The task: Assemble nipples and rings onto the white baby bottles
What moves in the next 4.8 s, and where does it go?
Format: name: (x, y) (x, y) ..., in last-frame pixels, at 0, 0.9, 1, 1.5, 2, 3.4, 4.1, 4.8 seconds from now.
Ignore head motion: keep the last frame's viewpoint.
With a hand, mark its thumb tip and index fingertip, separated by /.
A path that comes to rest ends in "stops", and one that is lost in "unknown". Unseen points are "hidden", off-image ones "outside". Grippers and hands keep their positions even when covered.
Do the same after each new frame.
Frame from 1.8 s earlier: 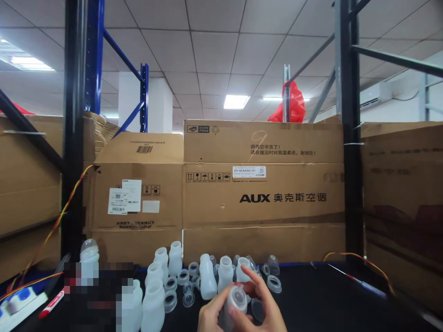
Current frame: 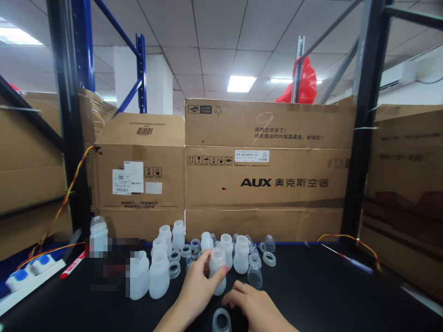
white baby bottle: (218, 274) (222, 275) (223, 279) (223, 280) (226, 282) (228, 282) (274, 274) (308, 243)
screw ring with nipple fitted: (218, 255) (222, 258) (223, 258) (224, 260) (226, 261) (228, 263) (274, 254) (308, 232)
clear dome bottle cap: (255, 275) (255, 275) (255, 275) (255, 275) (235, 242) (229, 255) (274, 248) (309, 227)
left hand: (226, 267)/(224, 262) (230, 274)/(227, 267) (231, 275)/(229, 268) (231, 275)/(228, 270) (235, 280)/(232, 271) (237, 282)/(234, 274) (235, 302)/(237, 292) (234, 300)/(237, 298)
right hand: outside/(223, 309) (217, 321)/(218, 309) (240, 277)/(241, 282) (254, 273)/(253, 266) (234, 239)/(234, 234) (228, 263)/(226, 253) (274, 250)/(271, 247) (306, 242)/(313, 225)

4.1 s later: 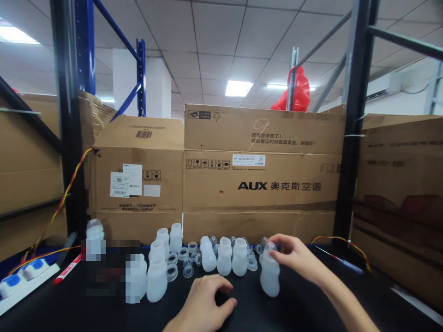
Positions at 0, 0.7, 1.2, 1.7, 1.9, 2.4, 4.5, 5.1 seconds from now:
white baby bottle: (270, 275) (302, 245) (296, 238) stops
screw ring with nipple fitted: (270, 255) (302, 234) (297, 228) stops
clear dome bottle cap: (270, 250) (303, 229) (297, 224) stops
translucent screw ring: (252, 264) (252, 264) (252, 264) (252, 264) (252, 264) (251, 262) (231, 267) (228, 270)
right hand: (270, 252)/(267, 249) (300, 244)/(307, 227) (295, 236)/(300, 229) (253, 261)/(250, 258) (254, 269)/(251, 260) (256, 258)/(254, 248) (236, 263)/(227, 275) (233, 266)/(222, 271)

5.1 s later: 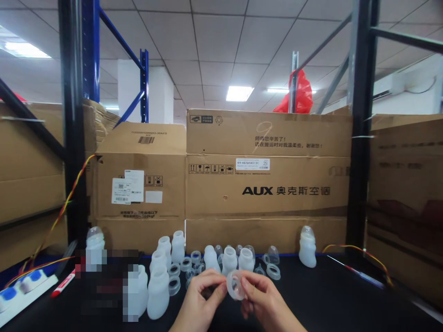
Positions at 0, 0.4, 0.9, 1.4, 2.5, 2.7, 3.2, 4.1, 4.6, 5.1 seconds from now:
white baby bottle: (229, 260) (229, 260) (229, 260) (229, 260) (229, 260) (229, 260) (235, 286) (238, 304) (231, 295) (238, 303)
translucent screw ring: (235, 285) (233, 292) (244, 295) (229, 291) (237, 278) (244, 269) (245, 268) (234, 279) (227, 272) (233, 279)
clear silicone nipple: (223, 284) (230, 288) (241, 293) (228, 286) (237, 273) (244, 264) (244, 261) (233, 270) (227, 263) (233, 269)
left hand: (229, 282)/(234, 287) (234, 287)/(236, 284) (243, 301)/(250, 293) (229, 285)/(235, 288) (226, 293)/(227, 275) (227, 287)/(225, 256) (231, 282)/(222, 264) (239, 302)/(235, 280) (235, 293)/(228, 274) (242, 301)/(237, 279)
right hand: (240, 281)/(229, 285) (232, 287)/(229, 287) (241, 295)/(245, 294) (228, 295)/(228, 290) (234, 281)/(232, 270) (240, 271)/(241, 260) (243, 270)/(242, 259) (236, 287)/(230, 269) (254, 269)/(241, 250) (243, 292)/(240, 253)

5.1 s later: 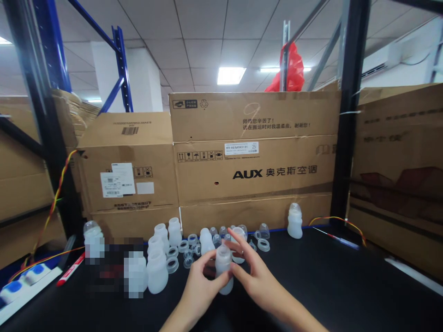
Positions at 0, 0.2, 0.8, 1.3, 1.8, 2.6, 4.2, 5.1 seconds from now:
white baby bottle: (224, 273) (229, 278) (230, 278) (214, 264) (221, 276) (226, 279) (231, 276) (286, 233)
translucent screw ring: (224, 255) (228, 259) (229, 258) (213, 247) (219, 257) (225, 258) (229, 256) (288, 222)
clear silicone nipple: (224, 246) (228, 250) (229, 248) (213, 240) (219, 250) (225, 252) (229, 248) (288, 215)
clear dome bottle cap: hidden hidden hidden hidden (240, 233) (244, 230) (230, 249) (289, 216)
left hand: (232, 271)/(228, 254) (235, 278)/(233, 258) (236, 278)/(236, 257) (220, 261)/(214, 247) (226, 274)/(224, 258) (231, 280)/(229, 261) (234, 282)/(236, 268) (225, 292)/(231, 292)
right hand: (231, 264)/(230, 232) (230, 266)/(230, 235) (227, 263)/(229, 236) (240, 249)/(242, 238) (232, 259)/(223, 248) (247, 228)/(245, 220) (233, 254)/(227, 241) (282, 225)/(293, 209)

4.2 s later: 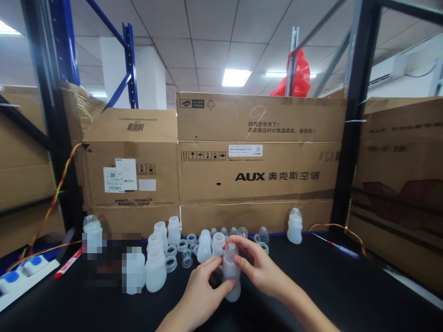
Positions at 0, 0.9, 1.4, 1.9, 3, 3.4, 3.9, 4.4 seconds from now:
white baby bottle: (231, 278) (286, 237) (284, 233) (284, 229) stops
translucent screw ring: (231, 257) (288, 226) (285, 222) stops
clear silicone nipple: (231, 249) (289, 220) (285, 216) stops
clear dome bottle cap: (231, 251) (289, 221) (285, 218) (284, 214) stops
translucent screw ring: (263, 248) (263, 248) (263, 248) (263, 248) (261, 254) (250, 264) (261, 265) (235, 274)
left hand: (233, 284)/(235, 270) (222, 294)/(228, 294) unknown
right hand: (233, 256)/(227, 242) (282, 229)/(294, 214) (279, 240)/(282, 242) (285, 243)/(289, 248) (252, 255)/(249, 252) (245, 267)/(239, 269) (260, 270)/(249, 234) (235, 284)/(235, 238)

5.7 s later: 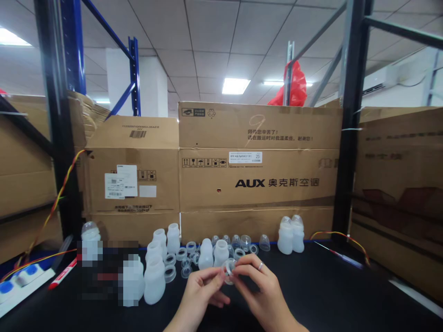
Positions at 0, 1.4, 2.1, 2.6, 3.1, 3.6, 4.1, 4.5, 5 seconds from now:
translucent screw ring: (230, 270) (221, 281) (217, 284) (218, 287) (227, 278) (226, 280) (223, 279) (228, 289) (235, 315)
clear silicone nipple: (228, 271) (217, 280) (212, 280) (214, 284) (225, 277) (225, 279) (223, 277) (228, 280) (233, 302)
left hand: (226, 272)/(230, 274) (227, 281)/(223, 281) (219, 283)/(213, 280) (220, 281)/(213, 283) (231, 279)/(221, 281) (232, 278)/(222, 283) (224, 280)/(221, 279) (226, 292)/(227, 284) (231, 288)/(235, 292)
right hand: (235, 277)/(231, 279) (226, 288)/(219, 280) (230, 300)/(220, 280) (225, 294)/(218, 278) (228, 275)/(224, 276) (227, 279)/(223, 279) (226, 276)/(224, 268) (229, 270)/(222, 279) (228, 291)/(228, 301)

